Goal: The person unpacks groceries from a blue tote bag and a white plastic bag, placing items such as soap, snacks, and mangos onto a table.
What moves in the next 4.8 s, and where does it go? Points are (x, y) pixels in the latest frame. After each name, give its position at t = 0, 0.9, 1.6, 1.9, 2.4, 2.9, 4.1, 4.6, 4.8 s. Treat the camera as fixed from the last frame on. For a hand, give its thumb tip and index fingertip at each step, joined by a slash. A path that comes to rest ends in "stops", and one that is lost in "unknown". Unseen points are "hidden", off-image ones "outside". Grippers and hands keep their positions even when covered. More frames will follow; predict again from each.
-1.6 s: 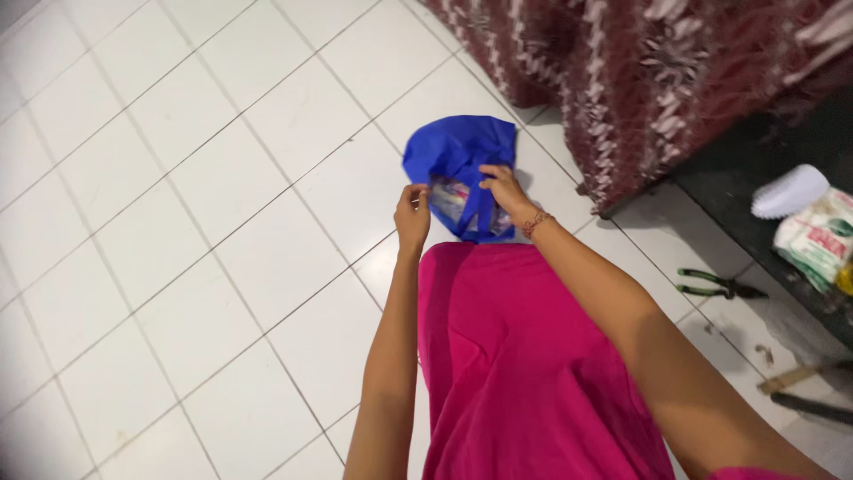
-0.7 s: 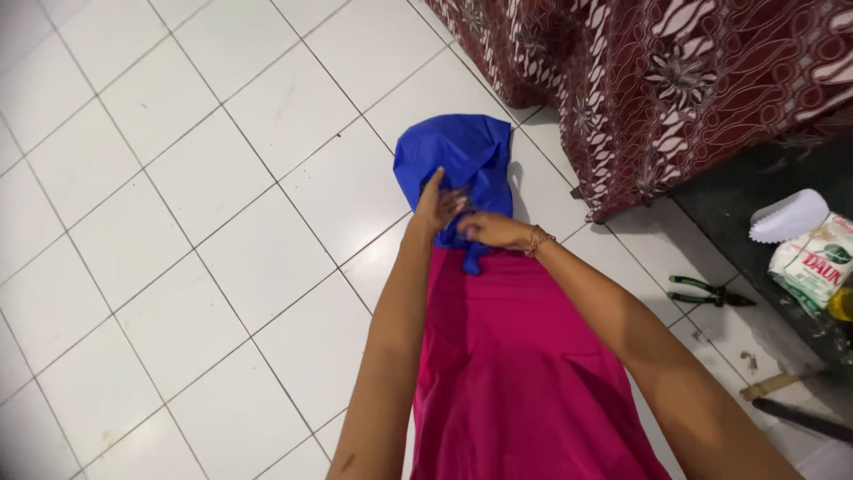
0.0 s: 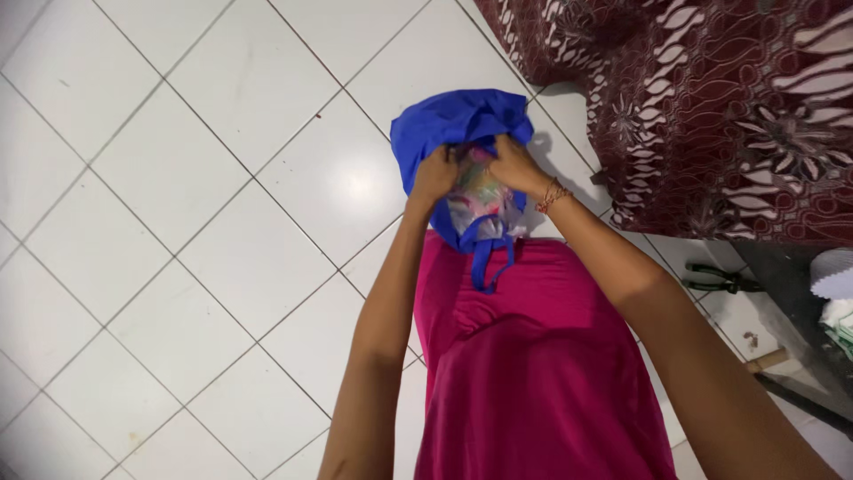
white plastic bag: (477, 197) (492, 233) outside outside hidden hidden hidden hidden hidden
left hand: (454, 150)/(452, 145) (497, 234)/(485, 222) (561, 315)/(573, 306) (549, 436)/(600, 402) unknown
right hand: (489, 161)/(492, 127) (495, 191)/(495, 195) (629, 330)/(611, 306) outside/(733, 438) unknown

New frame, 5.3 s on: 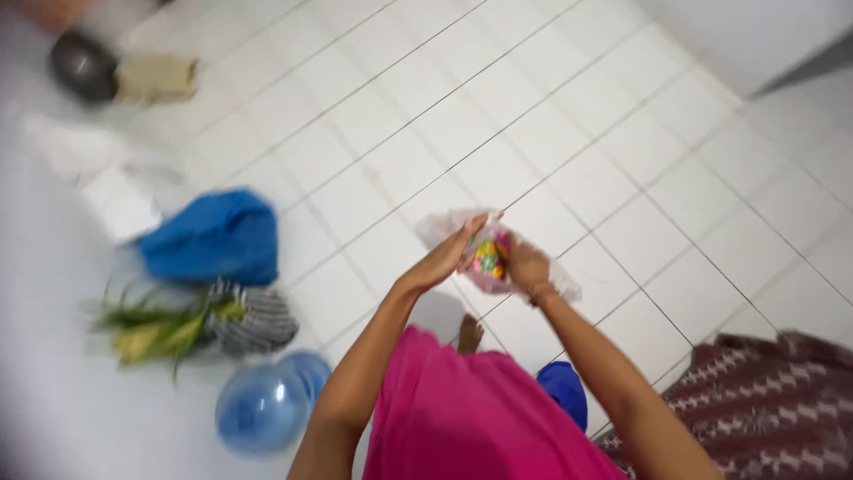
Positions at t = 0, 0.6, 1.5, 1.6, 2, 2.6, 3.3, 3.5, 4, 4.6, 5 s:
white plastic bag: (486, 253) (411, 228) (280, 229) (280, 223) (297, 200) (293, 316) (300, 278) (297, 282) (321, 332) (354, 339) (360, 334)
pink Protex packet: hidden hidden (321, 162) (303, 147) (246, 137) (181, 235) (233, 250) (249, 265) (302, 321) (338, 346) (349, 367)
pink Rinso sachet: (489, 257) (427, 228) (297, 183) (283, 176) (264, 181) (269, 258) (295, 304) (299, 306) (334, 338) (355, 359) (368, 351)
left hand: (470, 220)/(496, 218) (364, 192)/(395, 171) (271, 188)/(261, 168) (273, 189)/(254, 171) (263, 190)/(253, 186) (275, 265)/(270, 292) (304, 304)/(316, 337) (311, 308)/(316, 332) (343, 337)/(347, 356) (363, 360)/(363, 369) (376, 352)/(376, 360)
right hand: (499, 258)/(504, 238) (443, 221)/(435, 203) (304, 168)/(287, 144) (286, 156)/(270, 137) (236, 125)/(236, 132) (169, 220)/(160, 224) (229, 242)/(205, 247) (246, 258)/(242, 265) (300, 315)/(296, 318) (333, 350)/(328, 356) (340, 369)/(338, 374)

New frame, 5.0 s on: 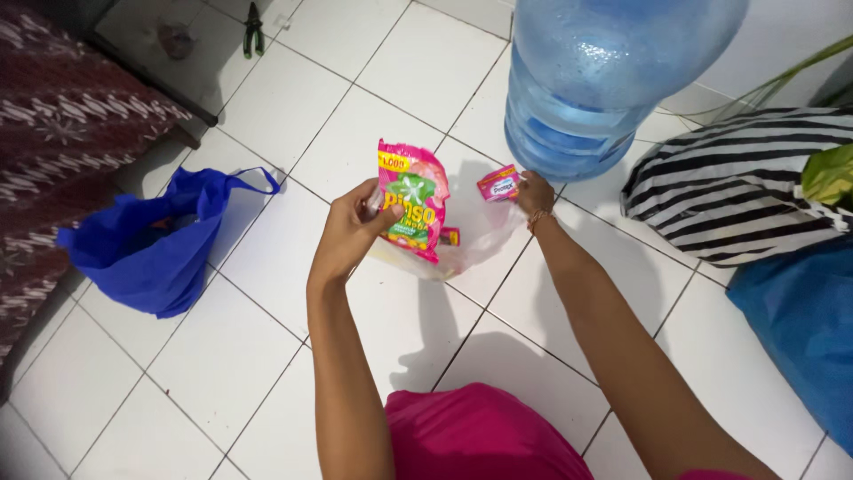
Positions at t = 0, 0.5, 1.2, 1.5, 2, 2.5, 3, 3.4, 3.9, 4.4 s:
white plastic bag: (467, 237) (453, 250) (412, 252) (408, 256) (410, 268) (391, 284) (403, 272) (399, 273) (392, 279) (376, 285)
pink Protex packet: (501, 184) (498, 181) (455, 217) stops
pink Rinso sachet: (411, 200) (388, 213) (389, 166) (475, 163) (468, 223) (468, 223) hidden hidden hidden hidden
pink Rinso sachet: hidden hidden hidden hidden (393, 269) (402, 252) (424, 247) (477, 202) (482, 211) (487, 220)
pink Rinso sachet: hidden hidden hidden hidden hidden hidden hidden (248, 345) (233, 361) (363, 278)
left hand: (402, 210)/(400, 193) (384, 224)/(383, 200) (372, 195)/(370, 193) (331, 199)/(369, 208) (326, 205)/(373, 217) (323, 204)/(380, 216) (321, 203)/(366, 223) (330, 206)/(358, 238) (331, 215)/(358, 243) (309, 214)/(327, 254)
right hand: (517, 176)/(519, 168) (506, 201)/(500, 179) (427, 166)/(419, 151) (499, 157)/(496, 149) (461, 163)/(458, 169) (404, 269)/(400, 231) (435, 242)/(416, 231) (479, 200)/(485, 187) (421, 251)/(422, 248) (409, 264)/(418, 259)

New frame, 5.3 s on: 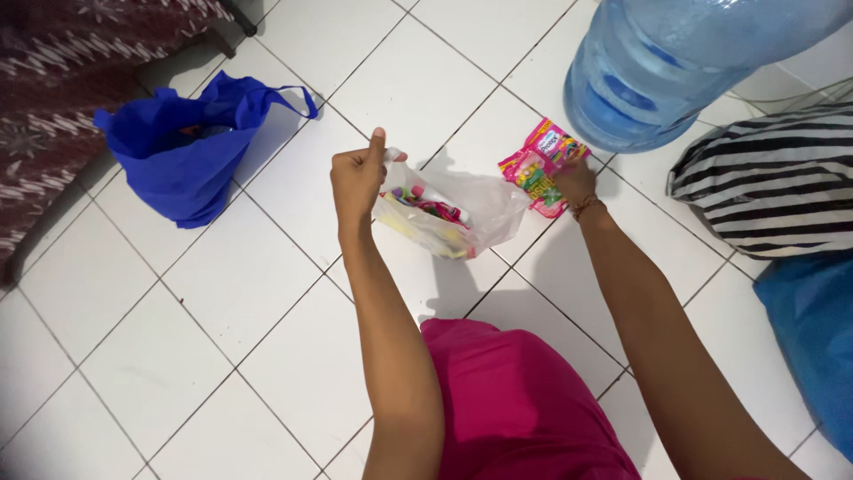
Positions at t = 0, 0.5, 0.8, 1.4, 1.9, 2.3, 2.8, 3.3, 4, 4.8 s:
white plastic bag: (450, 213) (431, 219) (425, 218) (449, 211) (458, 203) (459, 204) (456, 205) (454, 203) (452, 212) (467, 227)
bunch of pink Rinso sachets: hidden hidden hidden (501, 152) (567, 148) (548, 176) (535, 190) (536, 206) (526, 215) (420, 136)
left hand: (380, 129)/(386, 178) (371, 120)/(406, 159) (371, 121)/(408, 156) (389, 123)/(411, 144) (392, 127)/(400, 167) (393, 132)/(404, 161) (397, 131)/(408, 158) (397, 131)/(410, 154) (397, 138)/(408, 157) (419, 138)/(421, 125)
right hand: (550, 171)/(565, 160) (438, 206)/(440, 201) (434, 207)/(440, 202) (522, 131)/(515, 132) (583, 130)/(577, 124) (555, 139)/(557, 146) (525, 189)/(525, 138) (518, 194)/(551, 150) (521, 210)/(531, 186) (416, 136)/(439, 90)

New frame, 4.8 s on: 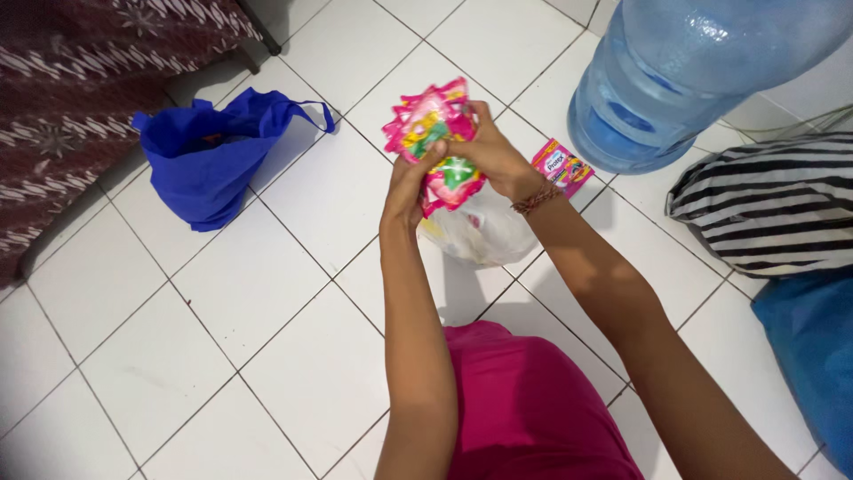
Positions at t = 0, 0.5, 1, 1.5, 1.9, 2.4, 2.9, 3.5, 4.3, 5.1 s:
white plastic bag: (477, 231) (489, 215) (490, 198) outside outside hidden outside outside outside outside
pink Protex packet: (562, 168) (554, 164) (532, 173) outside hidden hidden hidden outside outside outside
bunch of pink Rinso sachets: (436, 144) (418, 137) (408, 146) outside hidden hidden outside outside outside outside
left hand: (436, 145)/(437, 135) (407, 135)/(415, 126) (396, 152)/(402, 144) outside unknown
right hand: (433, 141)/(454, 103) (552, 153)/(555, 147) (527, 184)/(544, 169) outside unknown

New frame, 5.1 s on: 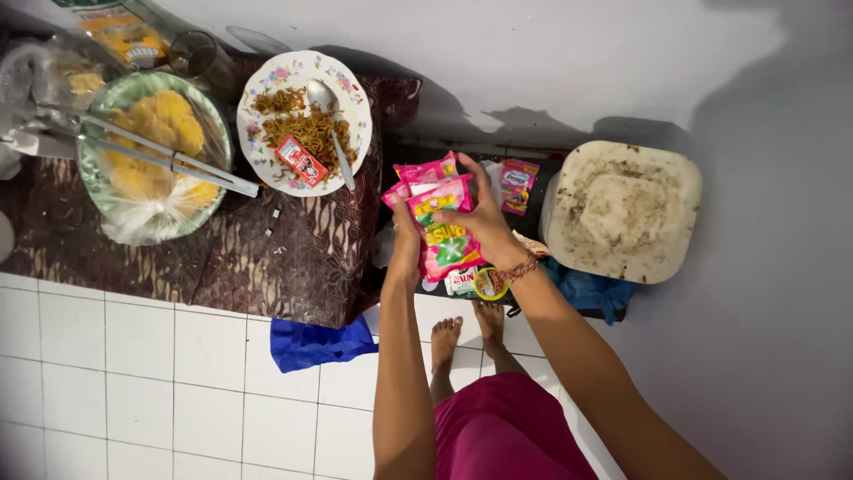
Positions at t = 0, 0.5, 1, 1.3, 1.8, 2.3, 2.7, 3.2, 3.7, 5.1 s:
white plastic bag: (490, 180) (435, 226) (432, 231) (435, 226) (450, 227) (428, 242) (416, 262) (391, 269) (387, 280) (395, 336)
bunch of pink Rinso sachets: (440, 220) (489, 128) (468, 181) stops
yellow and blue diaper pack: hidden (429, 239) (439, 235) (435, 229) (445, 235) (453, 241) (501, 148) (419, 178) (413, 188) (413, 188)
left hand: (394, 197)/(417, 195) (384, 237)/(404, 253) (392, 244)/(414, 259) (387, 228)/(407, 230) (395, 232)/(407, 226) (394, 236)/(407, 232) (397, 274)/(422, 271) (393, 310)/(404, 311) (394, 312)/(400, 307) (392, 337)/(393, 328)
right hand: (435, 221)/(458, 159) (488, 126)/(519, 90) (467, 175)/(490, 158) (470, 157)/(479, 142) (409, 247)/(417, 218) (467, 254)/(463, 225) (534, 131)/(519, 121) (425, 170)/(422, 167) (417, 182)/(414, 174) (437, 360)/(432, 341)

